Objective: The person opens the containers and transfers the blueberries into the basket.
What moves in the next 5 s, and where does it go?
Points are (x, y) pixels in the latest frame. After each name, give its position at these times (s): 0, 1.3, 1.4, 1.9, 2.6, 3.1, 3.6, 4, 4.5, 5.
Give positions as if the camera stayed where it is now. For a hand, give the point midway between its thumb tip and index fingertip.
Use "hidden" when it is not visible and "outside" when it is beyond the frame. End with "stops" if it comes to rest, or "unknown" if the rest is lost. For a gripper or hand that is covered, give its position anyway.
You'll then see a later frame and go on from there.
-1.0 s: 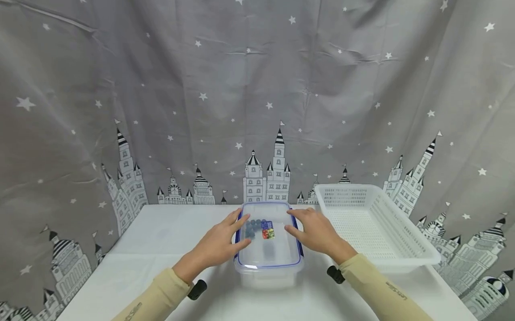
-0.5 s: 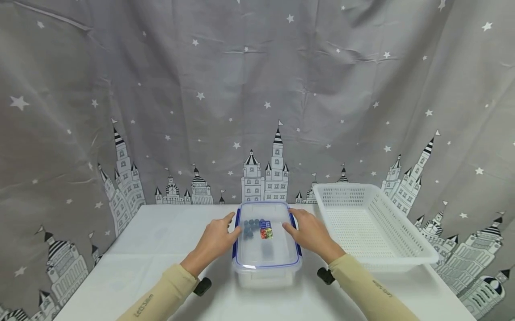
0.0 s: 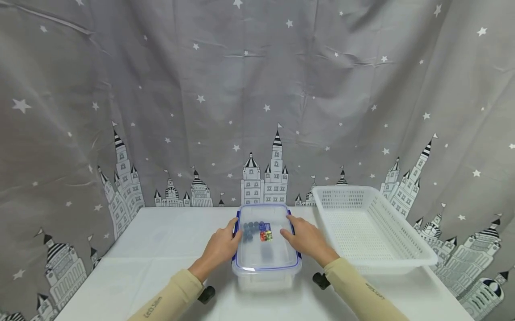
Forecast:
left hand: (230, 223) (227, 223) (227, 223) (226, 224) (219, 229) (225, 227) (234, 226) stops

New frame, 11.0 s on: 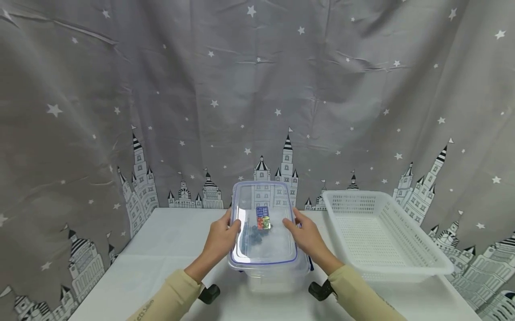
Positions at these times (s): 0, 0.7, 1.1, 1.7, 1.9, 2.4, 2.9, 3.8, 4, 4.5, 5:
clear plastic lid with blue rim: (263, 222) (248, 219) (234, 218) (220, 218) (214, 220) (202, 221) (194, 225) (187, 240) (186, 242) (185, 247) (185, 249)
left hand: (229, 214) (210, 210) (197, 208) (183, 210) (178, 210) (167, 213) (160, 218) (155, 233) (157, 235) (156, 239) (156, 243)
right hand: (279, 212) (264, 213) (252, 214) (239, 218) (233, 219) (222, 222) (213, 225) (199, 243) (201, 246) (202, 249) (202, 251)

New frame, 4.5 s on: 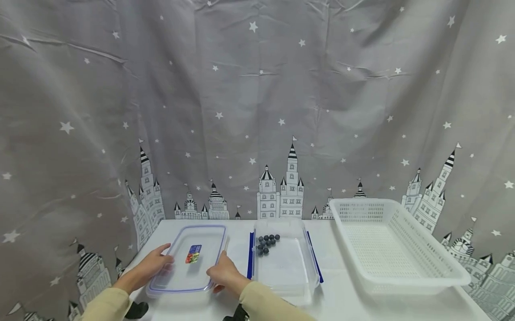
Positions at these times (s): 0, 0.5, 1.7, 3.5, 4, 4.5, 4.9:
right hand: (208, 260) (208, 262) (206, 266) (203, 272) (206, 265) (211, 262) (218, 260)

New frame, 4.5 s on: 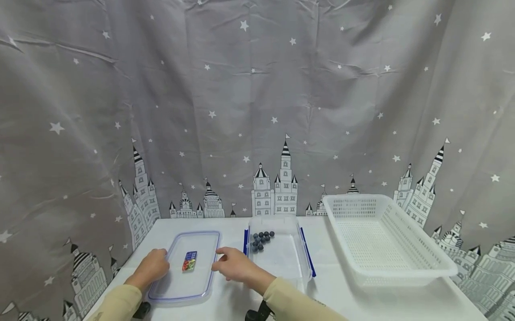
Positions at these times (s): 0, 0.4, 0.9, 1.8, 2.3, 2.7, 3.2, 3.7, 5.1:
left hand: (156, 259) (156, 259) (172, 248) (219, 232) (234, 232) (237, 240) (239, 250) stops
right hand: (205, 259) (212, 257) (227, 244) (260, 229) (277, 228) (286, 229) (291, 230) (294, 235) (270, 223)

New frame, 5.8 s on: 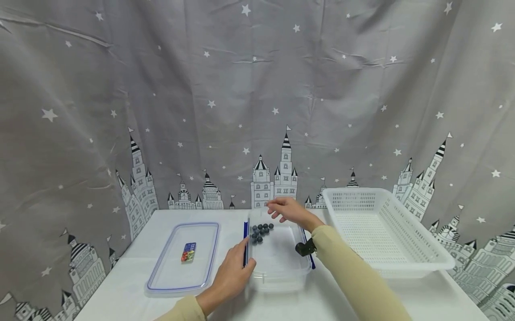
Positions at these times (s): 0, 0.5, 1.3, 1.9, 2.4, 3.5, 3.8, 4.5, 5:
right hand: (258, 205) (255, 206) (251, 221) (251, 231) (251, 235) (251, 239) (251, 239) (251, 236) (252, 227)

